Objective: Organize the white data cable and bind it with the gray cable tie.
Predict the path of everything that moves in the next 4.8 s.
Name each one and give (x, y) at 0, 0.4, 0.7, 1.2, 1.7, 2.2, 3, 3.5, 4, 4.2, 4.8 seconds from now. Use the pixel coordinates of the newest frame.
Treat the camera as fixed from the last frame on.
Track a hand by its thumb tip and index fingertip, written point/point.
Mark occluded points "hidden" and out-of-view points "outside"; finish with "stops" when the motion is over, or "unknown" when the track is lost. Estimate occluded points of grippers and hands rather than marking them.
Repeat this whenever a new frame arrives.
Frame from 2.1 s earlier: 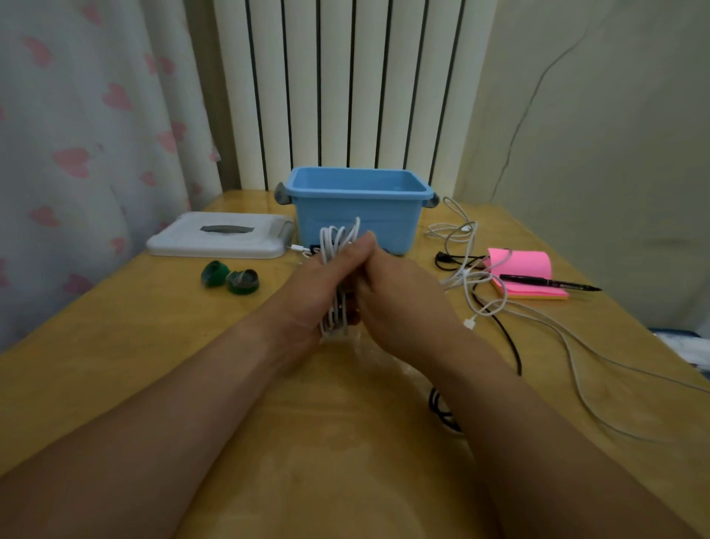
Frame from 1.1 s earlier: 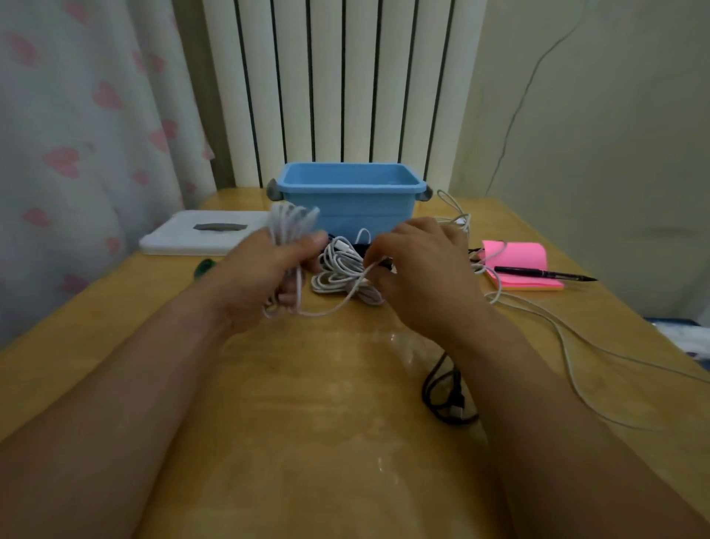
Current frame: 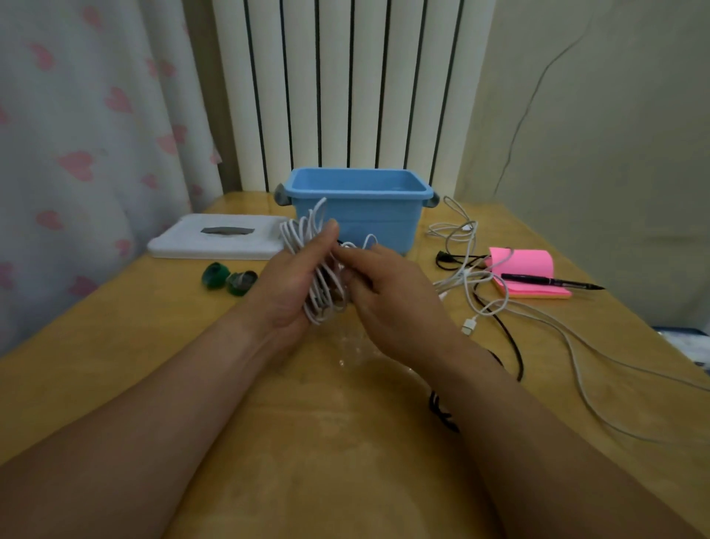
white data cable: (314, 261) (308, 259) (350, 287) (382, 279) (253, 202) (125, 210) (287, 229) (323, 247) (331, 244) stops
gray cable tie: (245, 279) (245, 279) (245, 279) (245, 279) (238, 279) (232, 280) (315, 244) (367, 249) (393, 290) (370, 269) (368, 283)
left hand: (337, 226)/(360, 242) (324, 232)/(333, 246) (389, 299)/(373, 317) (395, 293)/(388, 314) (272, 200)/(274, 225) (166, 207)/(164, 223) (308, 240)/(310, 253) (348, 264)/(342, 280) (355, 257)/(353, 267) (362, 253)/(349, 277) (355, 266)/(358, 281)
right hand: (344, 263)/(326, 248) (355, 236)/(362, 237) (341, 256)/(335, 245) (374, 233)/(374, 225) (339, 200)/(330, 219) (248, 291)/(246, 280) (332, 238)/(330, 259) (396, 262)/(378, 234) (382, 254)/(384, 268) (366, 274)/(374, 281) (368, 272)/(366, 283)

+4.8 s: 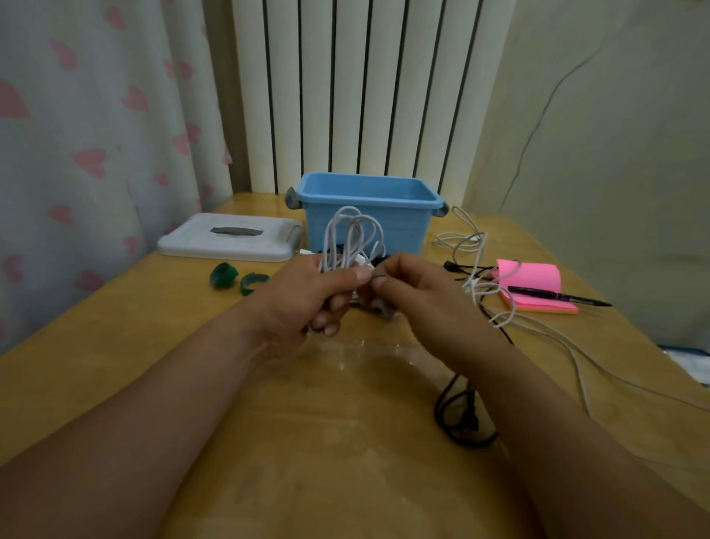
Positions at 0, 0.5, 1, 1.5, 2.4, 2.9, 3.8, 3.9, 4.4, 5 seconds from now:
white data cable: (347, 251) (330, 248) (341, 260) (365, 286) (363, 252) (369, 249) (368, 253) (379, 252) (365, 256) (380, 260)
gray cable tie: (377, 291) (369, 271) (359, 253) (388, 278) (359, 251) (360, 251) (363, 253) (374, 255) (366, 252) (376, 257)
left hand: (365, 274)/(367, 288) (352, 273)/(345, 285) (357, 275)/(356, 294) (373, 273)/(393, 291) (348, 232)/(362, 262) (347, 230)/(360, 256) (354, 228)/(377, 257) (367, 235)/(377, 258) (360, 241)/(385, 268) (373, 248)/(387, 270)
right hand: (378, 280)/(375, 290) (383, 279)/(369, 287) (373, 257)/(353, 267) (372, 264)/(382, 294) (376, 263)/(371, 272) (378, 264)/(368, 276) (381, 263)/(374, 268) (387, 259)/(380, 264) (379, 260)/(373, 261) (389, 257)/(382, 263)

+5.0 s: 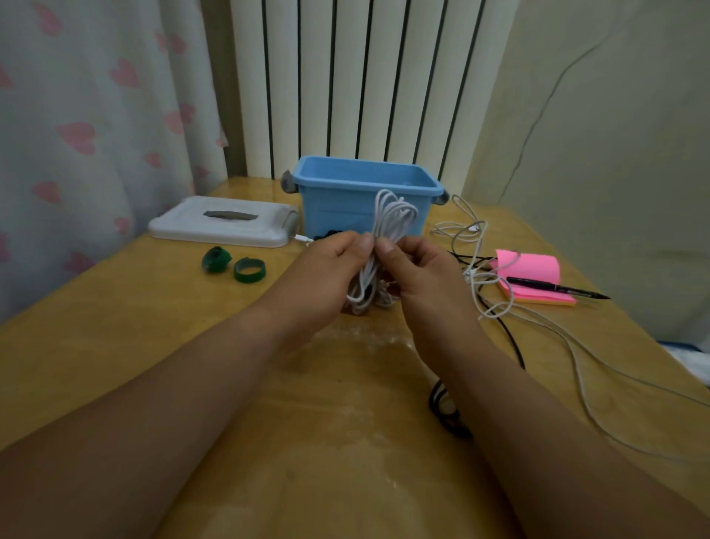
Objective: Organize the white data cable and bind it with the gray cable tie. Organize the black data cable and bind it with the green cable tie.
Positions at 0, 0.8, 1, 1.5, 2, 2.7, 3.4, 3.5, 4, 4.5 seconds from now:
white data cable: (377, 244) (363, 240) (376, 236) (381, 229) (351, 221) (285, 291) (374, 294) stops
gray cable tie: (374, 242) (368, 233) (383, 231) (380, 229) (386, 223) hidden hidden hidden hidden (357, 296)
black data cable: (447, 410) (447, 410) (447, 410) (447, 410) (447, 410) (447, 410) (487, 401) (488, 402) (456, 278) (383, 268)
left hand: (370, 232)/(384, 256) (364, 232)/(380, 273) (350, 210)/(379, 252) (371, 228)/(382, 264) (367, 223)/(394, 257) (261, 200)/(277, 206) (402, 274)/(399, 293) (427, 291)/(423, 308) (405, 217)/(423, 232) (322, 195)/(321, 225)
right hand: (387, 243)/(379, 249) (380, 247)/(360, 251) (390, 238)/(375, 239) (386, 238)/(371, 243) (390, 236)/(372, 240) (348, 298)/(347, 279) (479, 355)/(461, 344) (475, 358)/(470, 351) (454, 225)/(450, 242) (489, 221)/(467, 235)

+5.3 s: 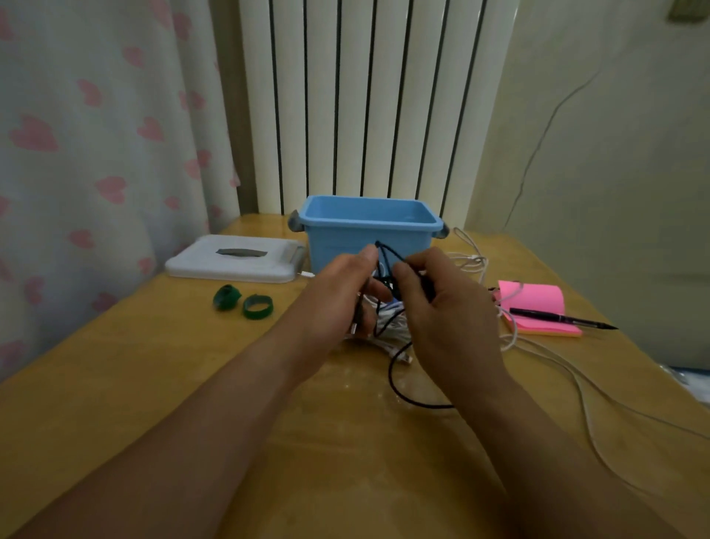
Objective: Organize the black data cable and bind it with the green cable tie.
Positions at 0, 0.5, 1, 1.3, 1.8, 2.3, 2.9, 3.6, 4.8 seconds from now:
black data cable: (385, 300) (342, 296) (341, 294) (320, 293) (340, 286) (360, 284) (385, 290) (381, 311) (389, 311)
left hand: (371, 249)/(386, 272) (322, 245)/(348, 252) (333, 228)/(363, 253) (310, 221)/(336, 252) (327, 217)/(367, 251) (337, 224)/(371, 241) (376, 259)/(383, 283) (391, 261)/(413, 280) (415, 319)/(419, 333)
right hand: (401, 268)/(403, 274) (392, 291)/(393, 273) (374, 311)/(374, 287) (388, 297)/(382, 286) (357, 334)/(349, 281) (356, 305)/(344, 305) (400, 288)/(399, 304) (397, 288)/(388, 304) (409, 292)/(414, 283)

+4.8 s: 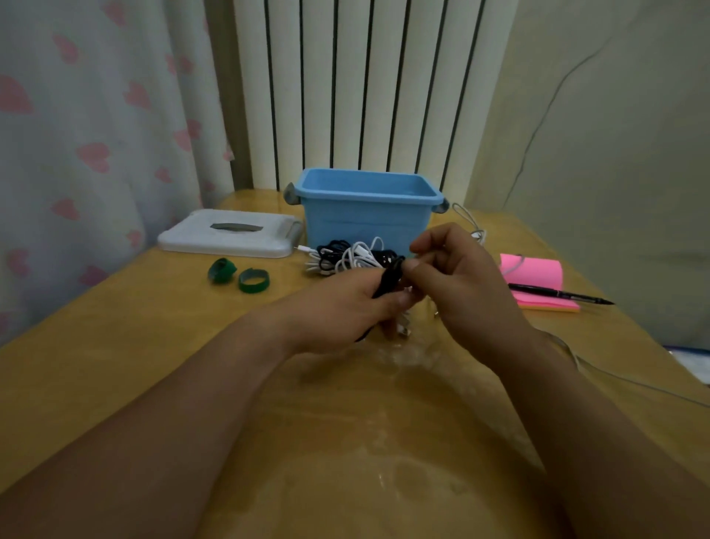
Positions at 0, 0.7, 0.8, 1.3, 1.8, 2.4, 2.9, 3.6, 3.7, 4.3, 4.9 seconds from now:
black data cable: (389, 280) (370, 263) (366, 257) (301, 227) (369, 265) (368, 250) (358, 243) (362, 247) (365, 249) (318, 233) (335, 244)
left hand: (414, 290)/(418, 304) (386, 232)/(403, 249) (379, 238)/(394, 264) (318, 207)/(320, 222) (405, 283)/(390, 278) (384, 247)/(375, 273) (380, 227)/(379, 261) (397, 227)/(398, 254) (404, 227)/(411, 236) (318, 194)/(344, 215) (366, 223)/(361, 242)
right hand: (409, 264)/(414, 254) (378, 274)/(376, 279) (376, 276)/(378, 284) (374, 299)/(394, 309) (400, 279)/(411, 280) (417, 247)/(415, 268) (411, 255)/(411, 250) (399, 258)/(406, 270) (389, 268)/(400, 280) (375, 289)/(389, 299) (406, 268)/(402, 267)

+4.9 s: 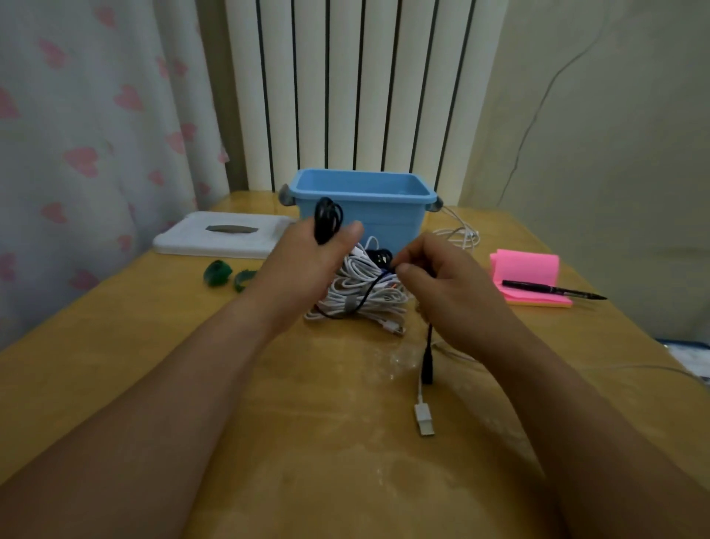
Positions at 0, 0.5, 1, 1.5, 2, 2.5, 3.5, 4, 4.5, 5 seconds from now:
black data cable: (328, 244) (334, 251) (372, 274) (384, 290) (396, 290) (404, 280) (192, 181) (361, 245) (364, 234) (391, 251)
green cable tie: (244, 281) (244, 281) (244, 281) (244, 281) (244, 281) (244, 281) (241, 244) (381, 257) (406, 249) (367, 256)
left hand: (359, 223)/(354, 242) (359, 240)/(360, 260) (413, 283)/(412, 268) (402, 289)/(410, 284) (401, 313)/(412, 301) (420, 297)/(418, 276) (207, 180)/(229, 202) (372, 242)/(365, 270) (373, 241)/(380, 260) (387, 286)/(399, 283)
right hand: (399, 267)/(395, 266) (422, 242)/(413, 242) (405, 252)/(395, 259) (397, 256)/(398, 257) (375, 259)/(391, 269) (403, 242)/(415, 272) (258, 253)/(250, 258) (390, 269)/(382, 281) (413, 253)/(400, 268) (376, 255)/(370, 273)

